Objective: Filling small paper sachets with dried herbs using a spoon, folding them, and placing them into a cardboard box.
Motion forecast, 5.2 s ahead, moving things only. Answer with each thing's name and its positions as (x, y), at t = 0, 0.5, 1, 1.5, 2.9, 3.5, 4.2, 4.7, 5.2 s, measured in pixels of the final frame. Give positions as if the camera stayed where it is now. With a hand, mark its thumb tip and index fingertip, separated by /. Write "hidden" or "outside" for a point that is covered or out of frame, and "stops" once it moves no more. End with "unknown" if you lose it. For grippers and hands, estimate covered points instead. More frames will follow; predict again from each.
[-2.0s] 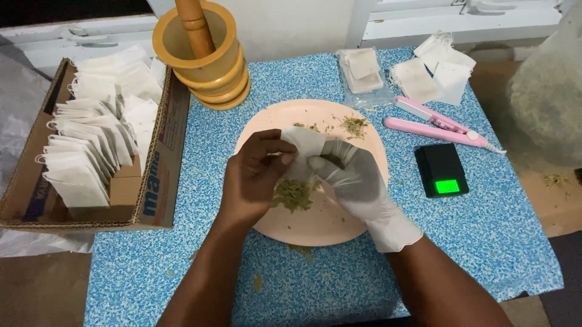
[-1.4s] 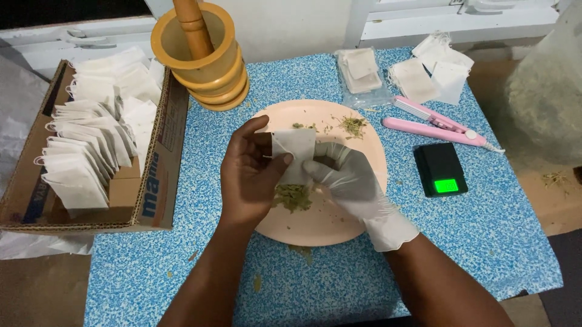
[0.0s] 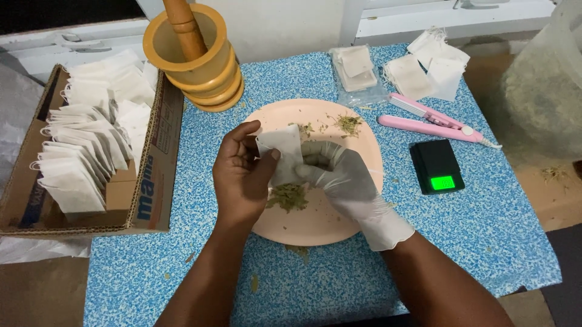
white paper sachet: (282, 153) (291, 144) (413, 128) (438, 142) (437, 149) (437, 149) (437, 149) (436, 149) (441, 126)
left hand: (273, 154)/(257, 125) (279, 152)/(253, 112) (272, 149)/(251, 114) (271, 149)/(254, 117) (275, 152)/(263, 122) (277, 153)/(263, 122) (275, 154)/(264, 124) (276, 154)/(265, 124) (271, 151)/(256, 119)
right hand: (292, 168)/(293, 152) (300, 160)/(301, 143) (424, 150)/(430, 129) (455, 157)/(460, 144) (476, 148)/(469, 140) (474, 148)/(467, 140) (473, 150)/(466, 142) (452, 141)/(454, 138) (455, 128)/(470, 106)

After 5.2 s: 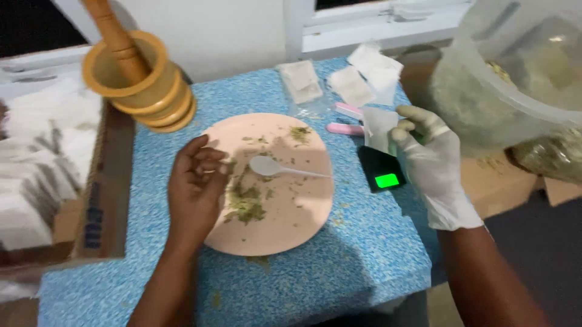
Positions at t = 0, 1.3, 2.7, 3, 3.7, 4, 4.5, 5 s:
white paper sachet: (380, 130) (198, 157) (229, 155) (233, 153) (239, 157) (239, 158) (238, 157) (230, 163)
white plastic spoon: (283, 169) (280, 169) (253, 140) (262, 134) (259, 148) (259, 149) (259, 151) (260, 156)
left hand: (222, 167)/(205, 137) (188, 154)/(191, 150) (223, 174)/(210, 138) (218, 173)/(210, 145) (215, 167)/(214, 147) (212, 168)/(213, 147) (211, 166)/(210, 144) (222, 173)/(220, 146)
right hand: (391, 131)/(402, 110) (288, 178)/(295, 173) (247, 129)/(293, 134) (286, 100)/(294, 115) (268, 149)/(262, 146) (265, 156)/(258, 147) (264, 153)/(260, 143) (271, 156)/(264, 149)

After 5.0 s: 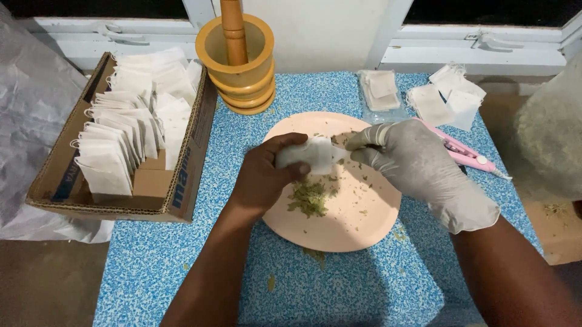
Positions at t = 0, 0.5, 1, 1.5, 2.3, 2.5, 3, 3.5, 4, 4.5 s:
white paper sachet: (307, 155) (302, 152) (294, 148) (274, 133) (284, 139) (291, 143) (331, 160) (335, 169) (334, 162) (338, 164)
white plastic spoon: (344, 154) (341, 151) (342, 148) (338, 164) (331, 177) (330, 177) hidden hidden hidden hidden
left hand: (302, 163)/(303, 137) (288, 149)/(294, 128) (284, 148)/(288, 125) (264, 136)/(256, 112) (278, 139)/(267, 119) (278, 143)/(278, 130) (321, 162)/(321, 133) (319, 164)/(321, 156) (323, 164)/(322, 161) (316, 158)/(315, 155)
right hand: (356, 157)/(348, 148) (348, 156)/(345, 144) (344, 153)/(343, 141) (350, 170)/(347, 160) (342, 181)/(337, 171) (342, 181)/(336, 170) (341, 161)/(344, 148) (341, 163)/(346, 144) (347, 165)/(352, 157) (353, 162)/(353, 157)

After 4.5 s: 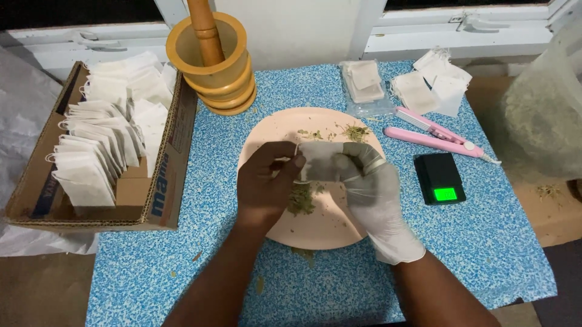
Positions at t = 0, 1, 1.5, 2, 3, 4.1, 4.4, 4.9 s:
white paper sachet: (321, 161) (313, 167) (311, 157) (447, 148) (439, 164) stops
left hand: (296, 156)/(296, 153) (294, 161)/(287, 138) (309, 165)/(300, 142) (296, 163)/(290, 135) (293, 163)/(288, 139) stops
right hand: (336, 157)/(335, 152) (330, 155)/(325, 154) (320, 170)/(319, 157) (459, 166)/(465, 156) (469, 165)/(467, 160) (475, 165)/(472, 161) (475, 165)/(471, 161) (469, 166)/(467, 159)

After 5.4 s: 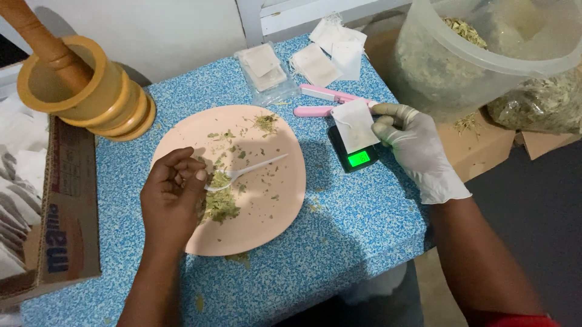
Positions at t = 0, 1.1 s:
white paper sachet: (356, 125) (189, 160)
left hand: (199, 172)/(189, 150) (175, 165)/(170, 155)
right hand: (375, 126)/(374, 111) (223, 167)/(219, 153)

